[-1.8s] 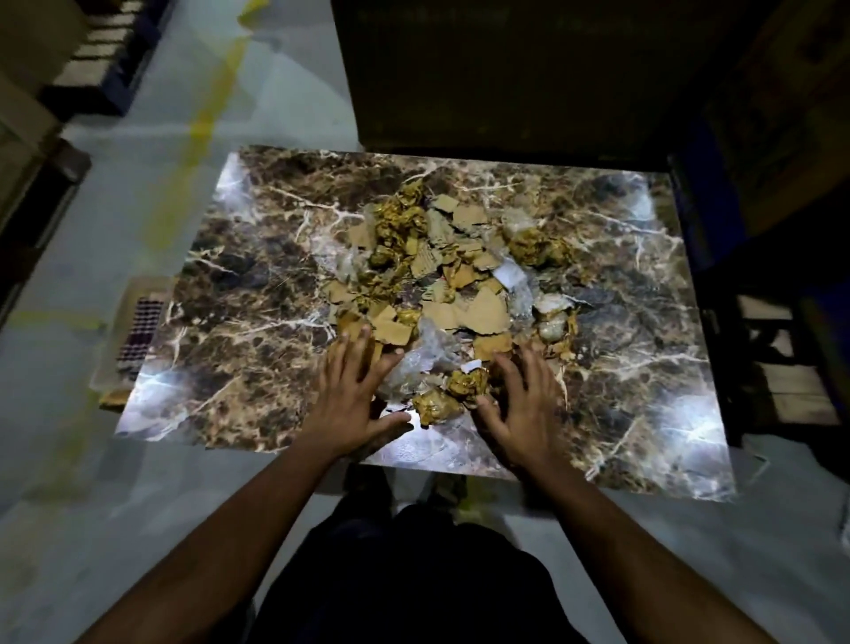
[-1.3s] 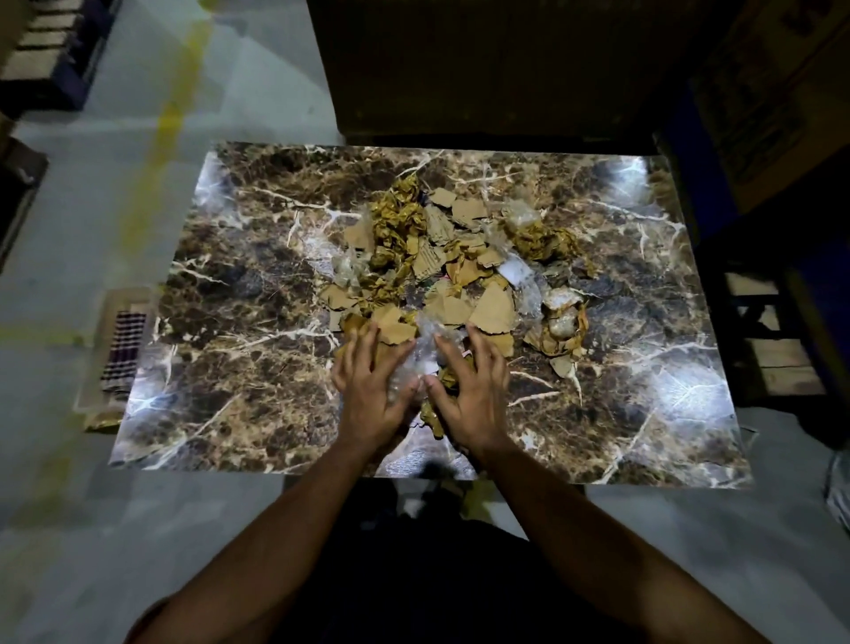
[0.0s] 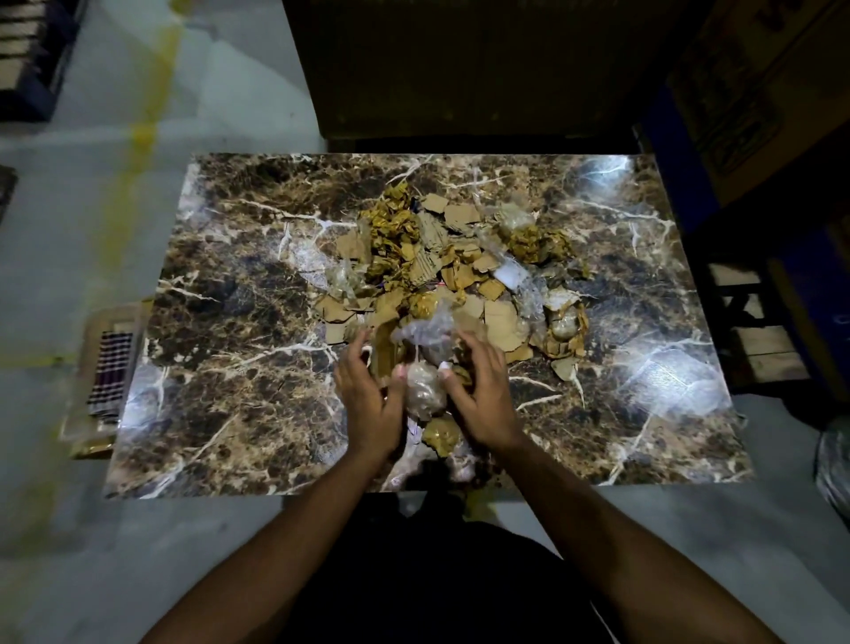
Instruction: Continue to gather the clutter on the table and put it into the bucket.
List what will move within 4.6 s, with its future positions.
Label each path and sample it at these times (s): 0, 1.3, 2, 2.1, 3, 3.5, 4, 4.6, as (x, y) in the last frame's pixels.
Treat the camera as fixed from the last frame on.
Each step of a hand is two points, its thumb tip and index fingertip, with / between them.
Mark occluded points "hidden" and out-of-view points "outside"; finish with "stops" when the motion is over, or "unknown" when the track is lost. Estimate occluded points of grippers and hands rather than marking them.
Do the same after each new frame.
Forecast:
crumpled plastic and tape wad with white paper: (426, 390) (450, 357) (501, 341) (530, 343) (587, 389) (549, 370) (507, 320) (261, 443)
crumpled clear plastic film: (428, 332) (498, 288) (498, 288) (498, 288) (545, 276) (599, 294) (573, 310) outside
large square cardboard scrap: (384, 352) (340, 391) stops
left hand: (397, 363)/(367, 331) (430, 345)/(442, 334) (423, 292)/(415, 280) (461, 287)/(437, 254) (516, 324)/(519, 289) (528, 284)/(532, 271) (466, 273)/(481, 254) (230, 461)/(229, 419)
right hand: (445, 366)/(458, 330) (457, 347)/(479, 321) (497, 327)/(515, 292) (525, 332)/(542, 299) (589, 382)/(582, 344) (534, 365)/(543, 317) (498, 306)/(486, 272) (209, 417)/(224, 390)

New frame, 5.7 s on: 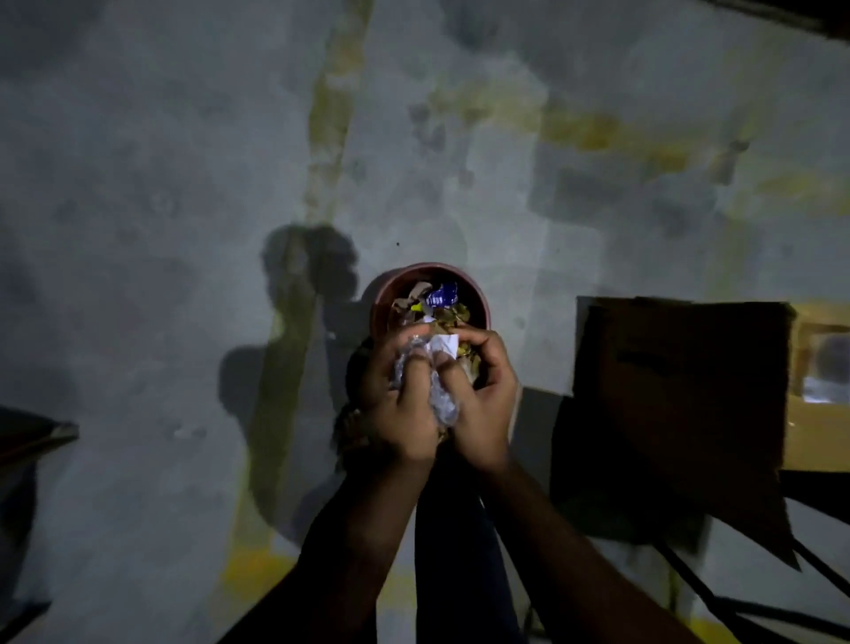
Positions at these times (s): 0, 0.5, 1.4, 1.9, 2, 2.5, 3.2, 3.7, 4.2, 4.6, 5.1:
crumpled plastic and tape wad with white paper: (444, 361) (431, 299) (422, 303) (427, 320) (427, 320) (427, 320) hidden hidden hidden hidden hidden
crumpled clear plastic film: (428, 382) (427, 313) hidden hidden hidden (502, 623) hidden hidden hidden hidden hidden
left hand: (414, 348)/(429, 326) (419, 299)/(420, 278) (423, 324)/(413, 300) (414, 335)/(414, 297) (421, 354)/(427, 309) outside outside outside outside outside outside
right hand: (444, 345)/(450, 335) (433, 298)/(433, 280) (422, 319)/(425, 294) (422, 328)/(434, 292) (432, 344)/(450, 298) outside outside outside outside outside outside

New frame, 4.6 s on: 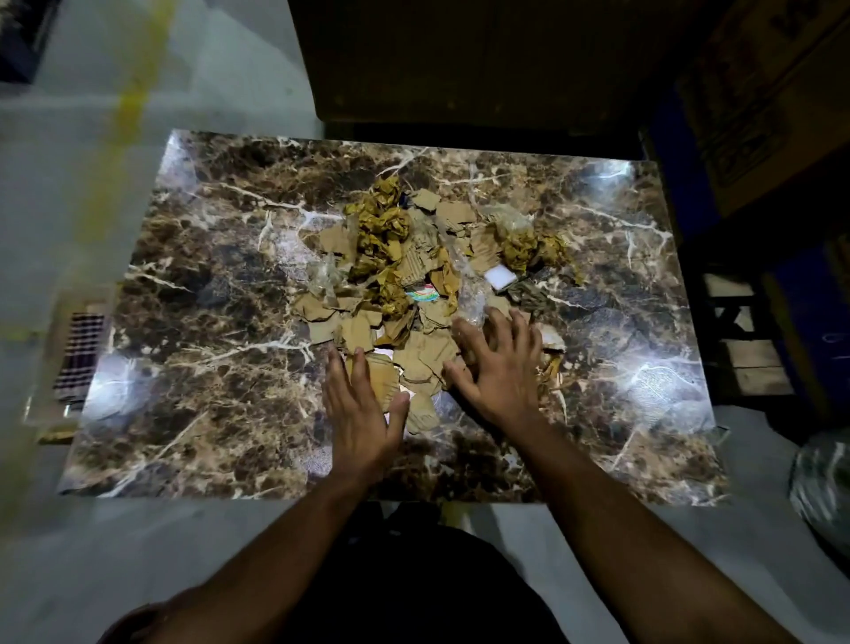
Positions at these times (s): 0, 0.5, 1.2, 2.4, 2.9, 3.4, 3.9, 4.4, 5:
large square cardboard scrap: (377, 382) hidden hidden (392, 382) (392, 382) (416, 381) (424, 393) (436, 396) (460, 404)
bunch of torn cardboard scraps: (428, 359) (419, 372) (421, 363) (435, 325) (445, 313) (536, 316) (574, 359) (540, 375) (507, 333)
left hand: (402, 391)/(358, 350) (415, 381)/(381, 354) (406, 363)/(398, 333) (425, 308)/(426, 301) (417, 298)/(436, 290) (467, 419)/(431, 350) (481, 430)/(466, 395) (456, 400)/(442, 403) (463, 303)/(451, 294)
right hand: (449, 356)/(461, 319) (427, 377)/(429, 344) (425, 368)/(427, 349) (437, 297)/(434, 301) (422, 316)/(451, 316) (513, 312)/(543, 293) (551, 346)/(574, 338) (516, 369)/(543, 357) (491, 350)/(489, 320)

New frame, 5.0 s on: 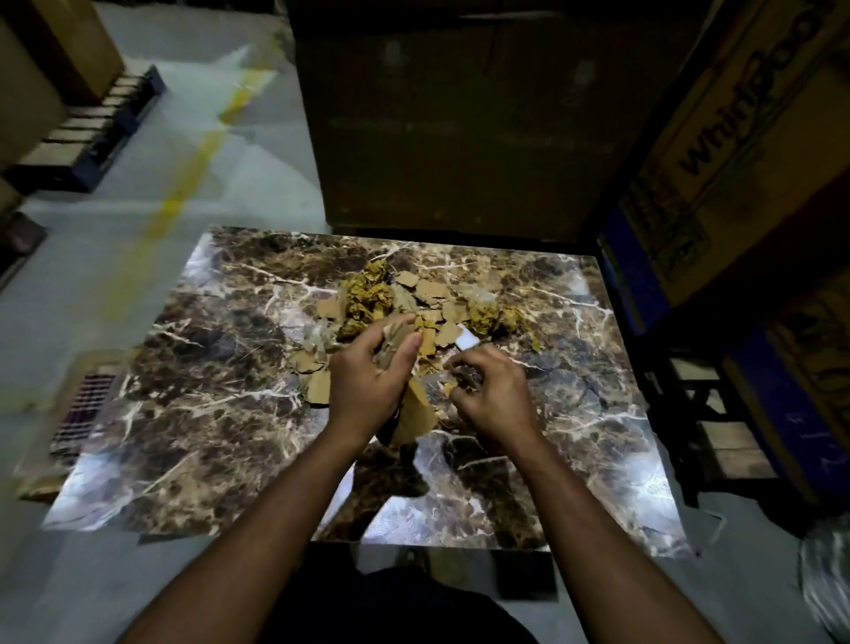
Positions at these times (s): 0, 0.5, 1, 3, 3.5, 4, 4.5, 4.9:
large square cardboard scrap: (410, 409) (390, 405) (214, 475) hidden hidden outside stops
bunch of torn cardboard scraps: (464, 376) (408, 356) (256, 393) outside outside outside stops
left hand: (415, 334)/(409, 331) (354, 338)/(366, 351) (145, 436)/(168, 422) unknown
right hand: (448, 387)/(446, 362) (381, 355)/(379, 353) (164, 436)/(187, 421) outside unknown

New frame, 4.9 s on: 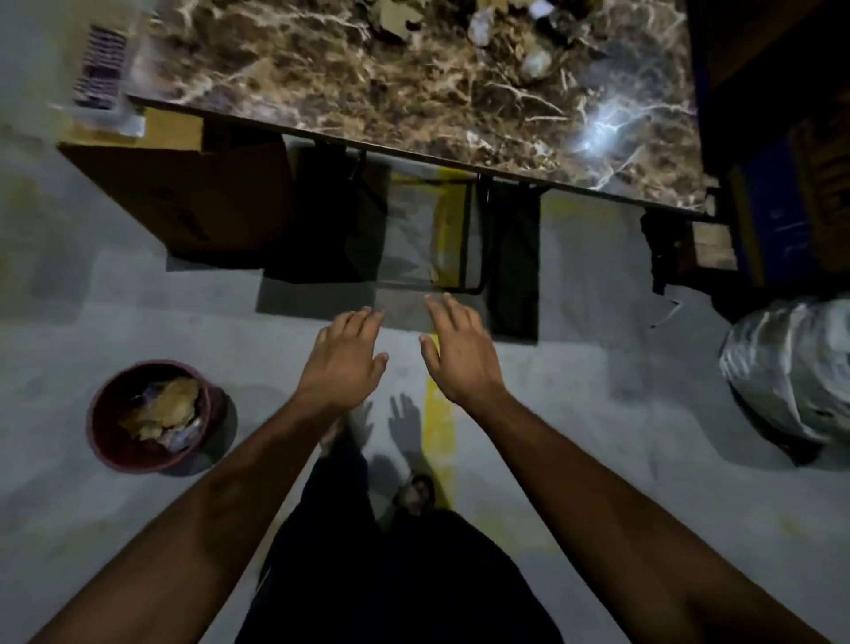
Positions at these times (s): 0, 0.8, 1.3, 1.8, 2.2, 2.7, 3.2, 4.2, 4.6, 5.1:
small cardboard scrap: hidden (432, 275) (401, 311) (243, 378) (149, 430) hidden hidden hidden hidden hidden
left hand: (388, 349)/(380, 305) (389, 305)/(378, 285) (371, 326)/(357, 309) (237, 389)/(235, 380) (170, 418)/(160, 423) (121, 345)/(112, 338) (388, 141)/(369, 94) outside (437, 9)/outside outside
right hand: (426, 335)/(435, 298) (422, 290)/(426, 271) (402, 307)/(401, 308) (253, 374)/(246, 363) (191, 399)/(184, 389) (166, 345)/(152, 318) (419, 131)/(425, 86) (537, 12)/outside (522, 37)/(536, 23) (496, 15)/(506, 3)

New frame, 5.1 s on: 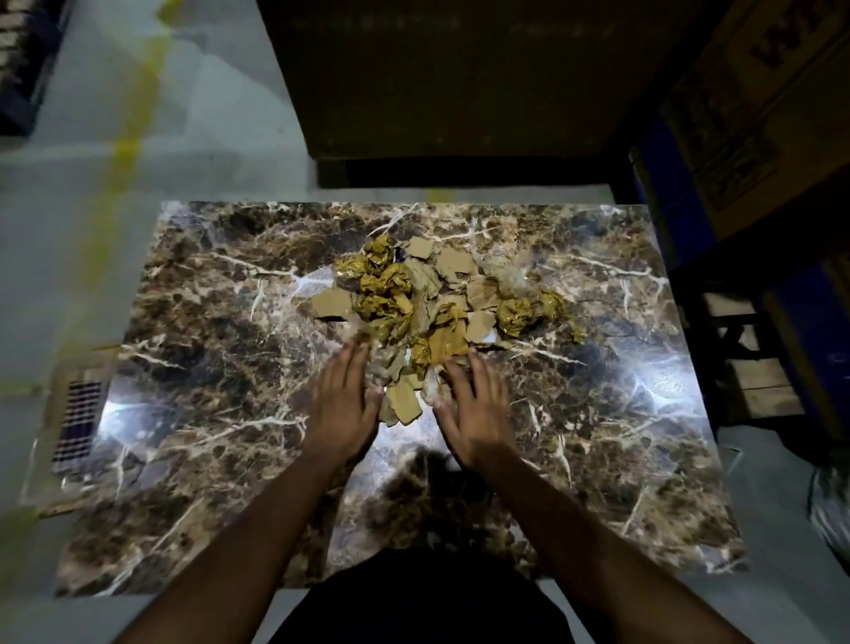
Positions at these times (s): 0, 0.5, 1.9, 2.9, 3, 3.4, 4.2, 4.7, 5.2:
handful of yellow tape, plastic and cardboard bits: (409, 378) (399, 389) (400, 399) (407, 364) (402, 365) (289, 448) outside outside outside
left hand: (380, 384)/(362, 345) (393, 399)/(388, 368) (393, 406)/(395, 400) (380, 366)/(393, 337) (366, 371)/(378, 346) (248, 467)/(265, 439) outside outside outside
right hand: (439, 395)/(451, 358) (406, 397)/(403, 358) (413, 390)/(407, 396) (391, 365)/(404, 344) (385, 361)/(387, 354) (255, 450)/(258, 437) outside outside outside

